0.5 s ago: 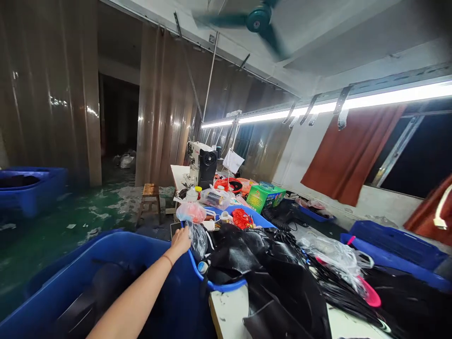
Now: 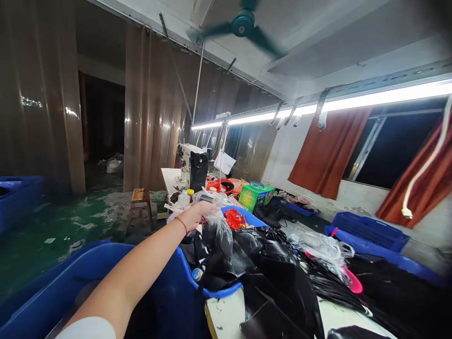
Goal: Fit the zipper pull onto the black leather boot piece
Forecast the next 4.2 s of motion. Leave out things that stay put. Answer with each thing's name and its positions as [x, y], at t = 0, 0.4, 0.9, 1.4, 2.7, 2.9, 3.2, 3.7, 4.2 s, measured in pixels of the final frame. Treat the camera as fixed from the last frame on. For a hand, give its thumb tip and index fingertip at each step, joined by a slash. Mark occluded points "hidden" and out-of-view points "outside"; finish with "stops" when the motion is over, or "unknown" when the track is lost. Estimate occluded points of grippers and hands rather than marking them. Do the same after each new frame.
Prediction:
clear plastic bag of black parts: [219, 235] [243, 270] outside outside outside outside outside outside outside
left hand: [220, 207]/[220, 209] [246, 228]/[247, 238] [274, 326]/[268, 299] [279, 327]/[276, 313] outside outside outside [246, 281]/[235, 296] outside

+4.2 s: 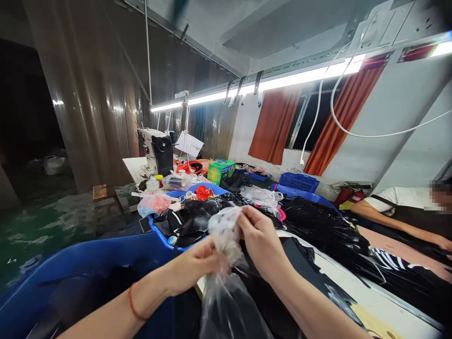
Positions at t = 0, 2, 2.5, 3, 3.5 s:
clear plastic bag of black parts: [227, 282] [207, 263] [211, 277] [216, 293] [181, 268]
left hand: [228, 259]/[229, 263] [209, 256]/[209, 276] [208, 304]/[216, 327] [191, 255]/[192, 284] [160, 229]/[162, 230]

